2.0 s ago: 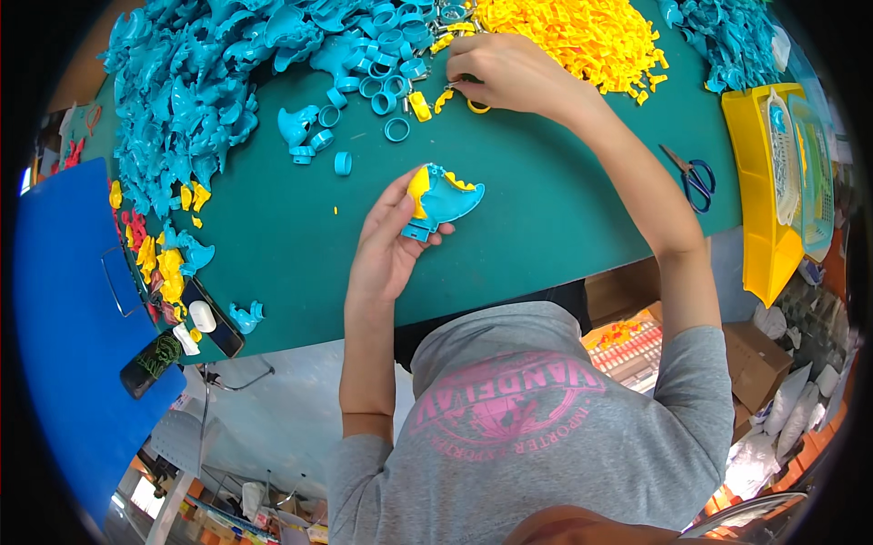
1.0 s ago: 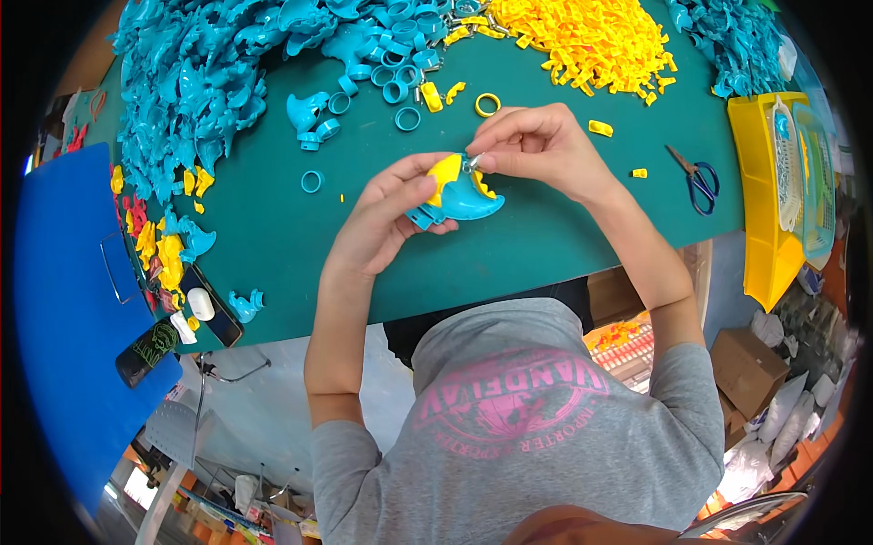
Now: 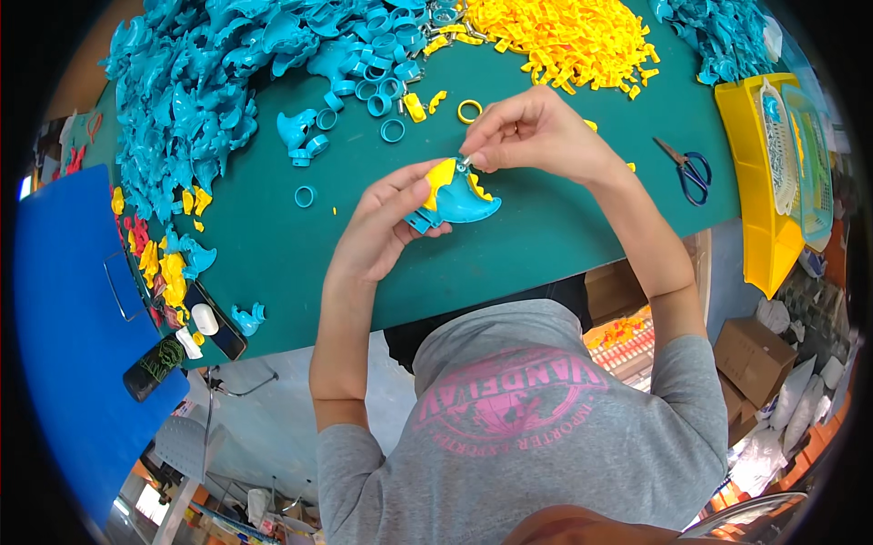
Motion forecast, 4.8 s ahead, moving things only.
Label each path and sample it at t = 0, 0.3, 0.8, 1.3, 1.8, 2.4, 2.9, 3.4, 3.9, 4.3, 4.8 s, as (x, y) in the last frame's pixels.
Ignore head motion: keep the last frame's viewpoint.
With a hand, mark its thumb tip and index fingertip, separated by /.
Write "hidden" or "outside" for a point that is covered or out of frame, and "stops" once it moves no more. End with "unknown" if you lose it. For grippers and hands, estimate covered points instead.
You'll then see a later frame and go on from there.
blue toy body with yellow belly and spikes: (456, 196) (454, 190) (463, 190) (404, 183) (390, 211) (392, 199) (425, 205) (468, 215) (479, 222) (480, 216) (492, 202)
small metal spring: (464, 162) (463, 160) (470, 157) (396, 141) (374, 167) (371, 160) (411, 165) (461, 165) (475, 167) (461, 230) (511, 195)
blue toy body half: hidden hidden hidden hidden (480, 149) (484, 179) (496, 187) (499, 220) (509, 224) (493, 229) (503, 211)
left hand: (423, 178)/(448, 166) (426, 174)/(447, 162) (434, 180)/(451, 155) (358, 194)/(382, 149) (339, 248)/(359, 172) (370, 245)/(359, 174) (441, 250)/(393, 180) (484, 264)/(443, 183) (493, 278)/(455, 188) (481, 244)/(463, 205) (490, 212)/(480, 185)
right hand: (479, 168)/(467, 153) (474, 160)/(464, 150) (484, 159)/(471, 150) outside (514, 201)/(494, 186) (492, 197)/(482, 168) (493, 244)/(475, 156) (495, 281)/(480, 182) (504, 262)/(493, 198) (486, 252)/(475, 196) (488, 226)/(481, 168)

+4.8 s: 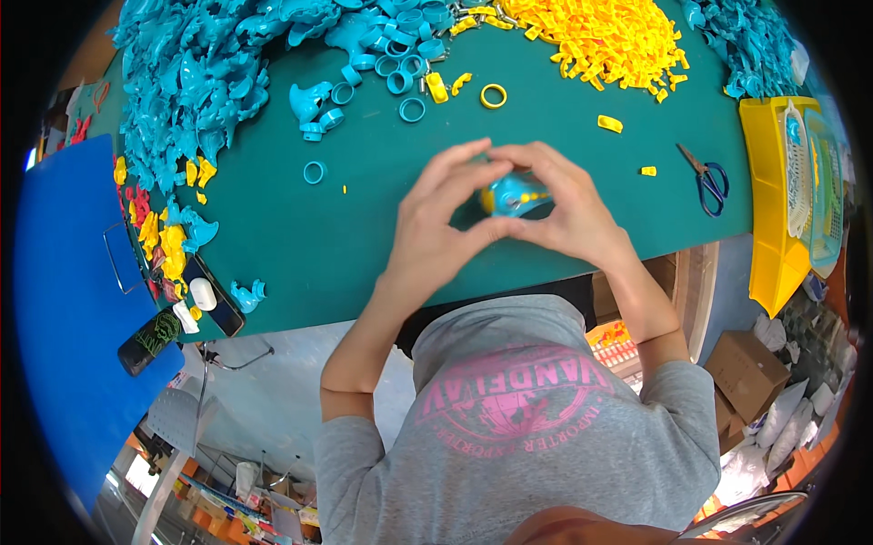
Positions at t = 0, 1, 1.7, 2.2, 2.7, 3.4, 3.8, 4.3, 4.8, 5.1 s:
blue toy body with yellow belly and spikes: (509, 193) (584, 140) (533, 165) (611, 310) hidden hidden hidden hidden hidden hidden
small metal spring: (530, 189) (621, 138) (563, 168) hidden hidden hidden hidden hidden hidden hidden
blue toy body half: (520, 204) (580, 157) (544, 178) (618, 314) hidden hidden hidden hidden hidden hidden
left hand: (506, 204)/(497, 175) (434, 134)/(413, 109) (516, 186)/(520, 116) (410, 147)/(410, 129) (347, 16)/(341, 5) (474, 233)/(477, 220) (421, 194)/(413, 179) (322, 163)/(316, 156) (459, 189)/(444, 167) (457, 182)/(445, 168)
right hand: (502, 218)/(499, 157) (575, 157)/(578, 113) (529, 193)/(535, 137) (608, 328)/(604, 297) (582, 250)/(584, 244) (556, 17)/(559, 4) (529, 13)/(527, 5) (530, 17)/(528, 12) (537, 153)/(534, 145) (545, 154)/(539, 144)

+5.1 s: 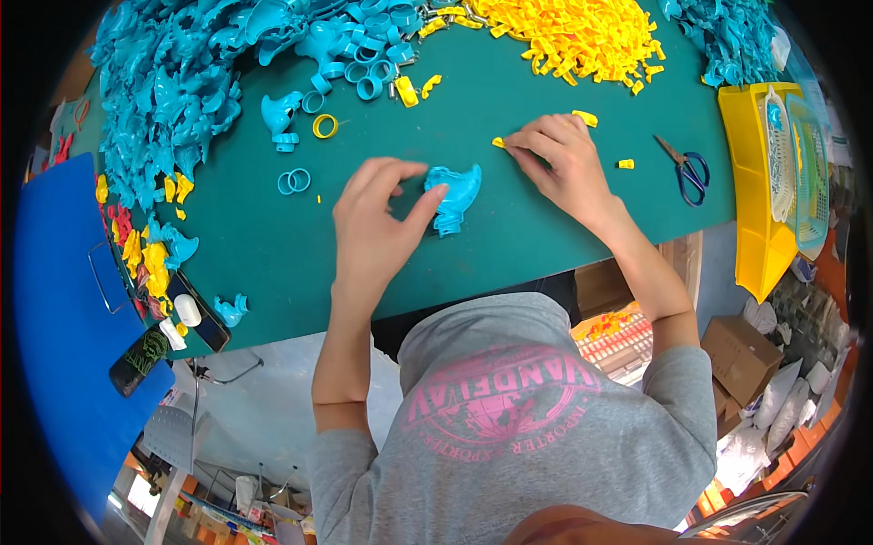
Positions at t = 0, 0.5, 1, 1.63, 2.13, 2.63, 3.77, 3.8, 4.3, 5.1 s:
blue toy body half: (454, 195) (455, 195) (459, 196) (451, 182) (449, 193) (452, 188) (451, 182) (451, 183) (448, 181) (435, 191)
yellow spike strip: (499, 142) (454, 168) (467, 174) (472, 175) (472, 193) (475, 191) hidden hidden (473, 191) (445, 171)
yellow belly shell: hidden hidden hidden hidden (486, 32) (508, 102) (436, 158) (437, 159) (438, 159) (402, 184)
left hand: (432, 186)/(418, 172) (440, 175)/(434, 165) (431, 196)/(420, 177) (420, 206)/(412, 184) (411, 199)/(406, 194) (416, 185)/(409, 179) (411, 171)/(405, 166) (409, 172)/(401, 165) (462, 215)/(459, 199) (394, 195)/(411, 156)
right hand: (519, 152)/(513, 143) (480, 177)/(474, 168) (501, 105)/(498, 97) outside (507, 49)/(516, 39) (512, 88)/(514, 69) (459, 152)/(464, 152) (460, 153)/(465, 152) (463, 155)/(468, 156) (411, 69)/(411, 60)

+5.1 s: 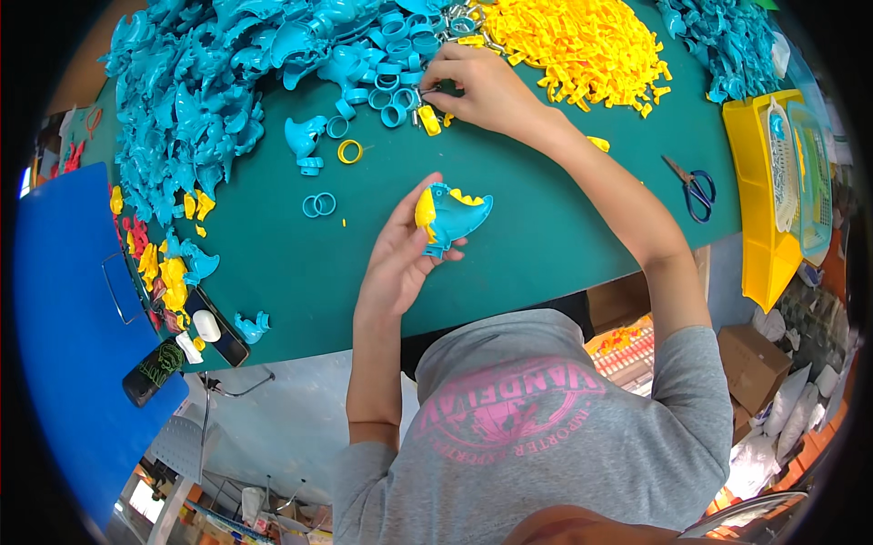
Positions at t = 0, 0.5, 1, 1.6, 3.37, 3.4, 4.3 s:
blue toy body half: (457, 217) (469, 214) (480, 225) (481, 215) (460, 231) (460, 232) (468, 255)
yellow spike strip: (467, 198) (486, 202) (496, 212) (496, 199) hidden hidden hidden
yellow belly shell: (426, 210) (442, 198) (454, 205) (450, 193) (478, 226) (479, 228) (478, 248)
small metal spring: (426, 93) (474, 177) (477, 193) (482, 168) (469, 176) (471, 176) (506, 215)
left hand: (418, 221)/(432, 181) (431, 217)/(440, 183) (443, 221)/(456, 192) (441, 204)/(452, 165) (486, 274)/(449, 197) (486, 275)/(450, 197) (498, 280)/(472, 208)
right hand: (431, 95)/(431, 86) (485, 171)/(480, 166) (485, 194)/(476, 184) (571, 89)/(553, 75) (510, 295)/(499, 198) (510, 296)/(499, 199) (503, 277)/(492, 212)

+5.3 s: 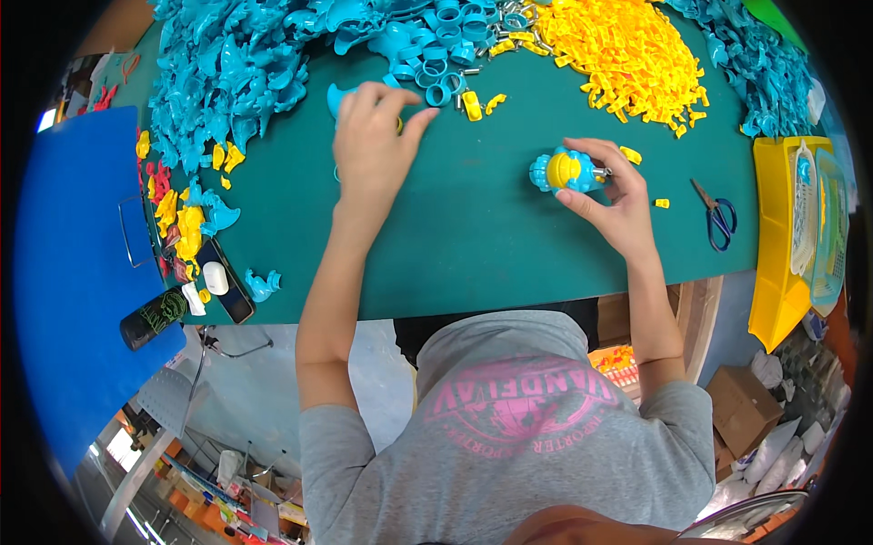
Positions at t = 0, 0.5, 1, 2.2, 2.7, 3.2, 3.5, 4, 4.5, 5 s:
blue toy body half: (565, 159) (574, 170) (514, 202) hidden hidden hidden hidden hidden hidden hidden
yellow belly shell: (562, 170) (573, 182) (501, 206) hidden hidden hidden hidden hidden hidden hidden
small metal spring: (602, 172) (614, 183) (529, 214) hidden hidden hidden hidden hidden hidden hidden
blue toy body half: (572, 184) (586, 197) (515, 221) hidden hidden hidden hidden hidden hidden hidden
blue toy body half: hidden hidden hidden (472, 170) (508, 196) (510, 186) (512, 181) (515, 181) (513, 188) (512, 191)
yellow spike strip: hidden hidden hidden hidden hidden (559, 74) (551, 82) (543, 90) (520, 161) (521, 164)
left hand: (427, 113)/(411, 100) (514, 208)/(515, 178) (497, 218)/(496, 159) (475, 199)/(467, 195) (504, 192)/(501, 176) (491, 191)/(481, 182) (499, 174)/(483, 165) (496, 172)/(487, 160) stops
right hand: (558, 198)/(566, 145) (567, 206)/(578, 154) (512, 230)/(507, 183) (603, 226)/(606, 223) (567, 67)/(563, 58) (563, 79)/(564, 69) (558, 87)/(560, 80) (560, 105)/(555, 94) (536, 167)/(539, 160) (538, 171)/(541, 167)

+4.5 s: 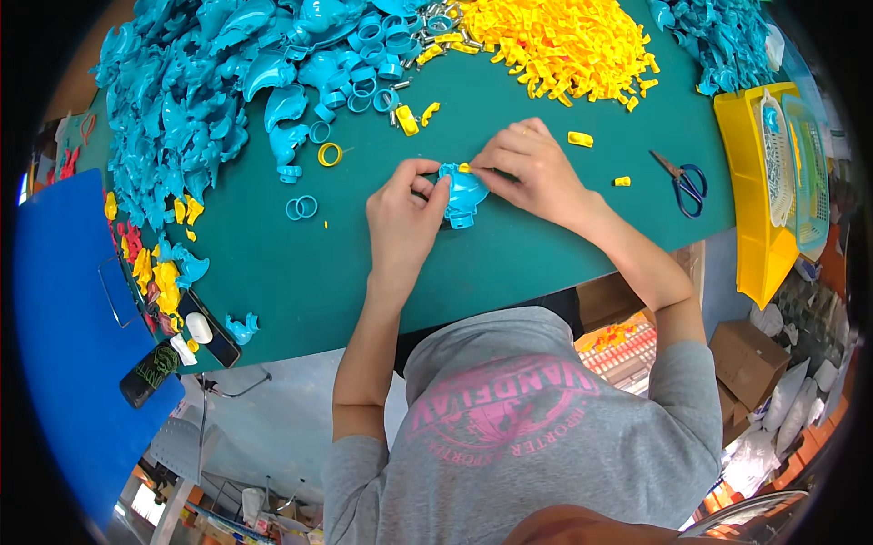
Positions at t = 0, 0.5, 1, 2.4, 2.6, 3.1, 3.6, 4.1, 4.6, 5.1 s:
blue toy body half: (464, 195) (463, 198) (466, 199) (469, 187) (472, 193) (470, 191) (467, 185) (460, 192) (474, 190) (421, 206)
yellow spike strip: (465, 168) (467, 170) (464, 168) (489, 180) (494, 194) (491, 193) (486, 196) (481, 199) (497, 194) (431, 182)
yellow belly shell: hidden hidden hidden (484, 127) (491, 119) (452, 169) (456, 165) (450, 168) (460, 164) (388, 202)
left hand: (446, 184)/(434, 174) (447, 185)/(437, 177) (449, 182)/(438, 178) (433, 203)/(424, 192) (437, 198)/(429, 191) unknown
right hand: (483, 170)/(483, 163) (485, 174)/(487, 170) (484, 177)/(483, 171) (494, 128)/(488, 118) (498, 110)/(494, 97) (474, 158)/(467, 152) (479, 159)/(480, 159) (473, 162)/(476, 160) (481, 165)/(478, 157) (402, 125)/(408, 114)

